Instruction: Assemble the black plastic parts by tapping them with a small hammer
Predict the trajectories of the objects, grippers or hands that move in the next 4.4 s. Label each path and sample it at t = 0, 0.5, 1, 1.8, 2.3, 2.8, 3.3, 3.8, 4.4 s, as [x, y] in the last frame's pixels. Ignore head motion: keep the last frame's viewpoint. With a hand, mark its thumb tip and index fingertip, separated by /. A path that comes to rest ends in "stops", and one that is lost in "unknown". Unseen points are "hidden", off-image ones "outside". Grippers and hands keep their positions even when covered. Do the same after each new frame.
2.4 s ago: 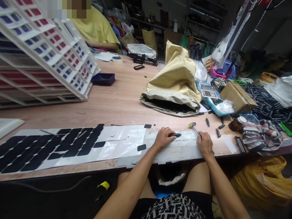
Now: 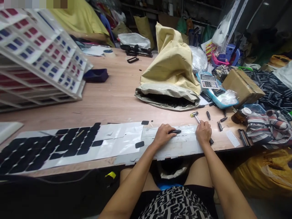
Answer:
small hammer with yellow tip: [200, 125] [195, 126] [184, 139] [199, 127] [199, 127] [199, 127] [200, 131] [200, 130] [198, 129]
black plastic part: [175, 131] [176, 132] [174, 131] [175, 132] [177, 163] hidden hidden hidden hidden
left hand: [175, 133]/[176, 130] [176, 134]/[175, 131] [177, 133]/[176, 131] [176, 134]/[175, 132] [177, 164]/[177, 161] [177, 163]/[178, 161] [203, 110]/[202, 109] [200, 110]/[199, 109] [196, 112]/[195, 111]
right hand: [200, 125]/[200, 123] [196, 129]/[195, 124] [187, 143]/[184, 138] [200, 127]/[199, 124] stops

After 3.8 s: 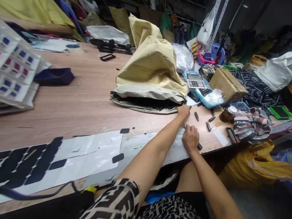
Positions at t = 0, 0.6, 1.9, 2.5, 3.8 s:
small hammer with yellow tip: [189, 132] [187, 131] [174, 138] [189, 130] [190, 133]
black plastic part: [189, 108] [184, 111] [163, 130] [163, 131] hidden
left hand: [188, 110]/[187, 110] [184, 113]/[183, 112] [163, 132]/[164, 128] [162, 133]/[163, 129] [202, 117]/[197, 117]
right hand: [187, 130]/[187, 127] [187, 130]/[187, 127] [177, 141]/[174, 137] [189, 130]/[189, 126] [190, 133]/[189, 128]

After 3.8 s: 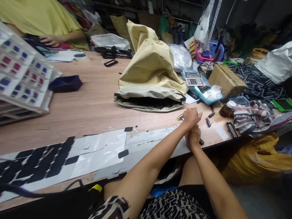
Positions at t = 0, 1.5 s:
small hammer with yellow tip: [191, 129] [170, 139]
left hand: [201, 113]/[196, 113] [163, 133]/[163, 130]
right hand: [191, 128]/[190, 124] [173, 142]/[169, 138]

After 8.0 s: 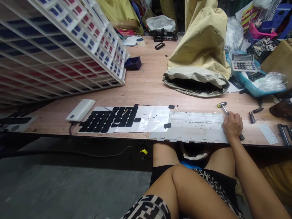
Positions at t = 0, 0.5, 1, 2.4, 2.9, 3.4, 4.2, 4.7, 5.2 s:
small hammer with yellow tip: [229, 117] [228, 117] [228, 119] [210, 128] [209, 129] [211, 129] [228, 119] stops
black plastic part: hidden hidden hidden [197, 120] [198, 119] [198, 119] [202, 130] hidden hidden
right hand: [227, 117]/[228, 113] [227, 117]/[228, 113] [227, 118]/[227, 114] [213, 131]/[209, 125] [211, 133]/[207, 126] [214, 133]/[210, 126] [228, 118]/[228, 114] stops

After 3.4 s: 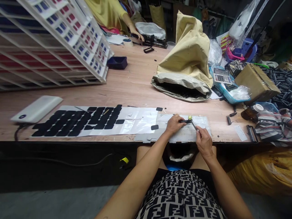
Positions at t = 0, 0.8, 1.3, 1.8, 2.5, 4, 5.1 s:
small hammer with yellow tip: [197, 129] [211, 121] [211, 121] [211, 120] [212, 121] [192, 125] [211, 118]
black plastic part: [185, 121] [188, 130] hidden hidden hidden hidden hidden
left hand: [185, 123]/[185, 121] [188, 133]/[188, 130] [180, 154]/[179, 154] [192, 102]/[191, 100] [187, 96]/[185, 96] [184, 120]/[183, 118] [185, 120]/[184, 118]
right hand: [199, 132]/[195, 127] [211, 120]/[211, 117] [211, 120]/[211, 118] [211, 120]/[211, 117] [211, 120]/[211, 117] [194, 127]/[191, 123] [210, 118]/[210, 114]

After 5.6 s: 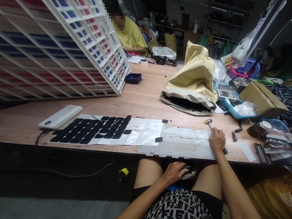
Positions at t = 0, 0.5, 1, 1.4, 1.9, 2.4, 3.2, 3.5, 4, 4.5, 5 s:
small hammer with yellow tip: [214, 133] [214, 133] [214, 133] [214, 134] [214, 133] [195, 141] [214, 135] stops
black plastic part: hidden hidden hidden [188, 118] [187, 133] [185, 132] [187, 133] [187, 134] hidden hidden hidden
left hand: [186, 170]/[188, 168] [195, 128]/[196, 126] [191, 109]/[189, 108] [190, 120]/[190, 117] [187, 135]/[187, 131] [188, 135]/[187, 132] [187, 134]/[187, 132] [188, 136]/[188, 134] [184, 169]/[183, 169] [192, 112]/[192, 111] [188, 115]/[187, 113]
right hand: [214, 133]/[214, 129] [214, 133]/[213, 129] [214, 133]/[213, 129] [214, 133]/[213, 129] [214, 133]/[213, 129] [198, 143]/[195, 139] [214, 135]/[212, 132] stops

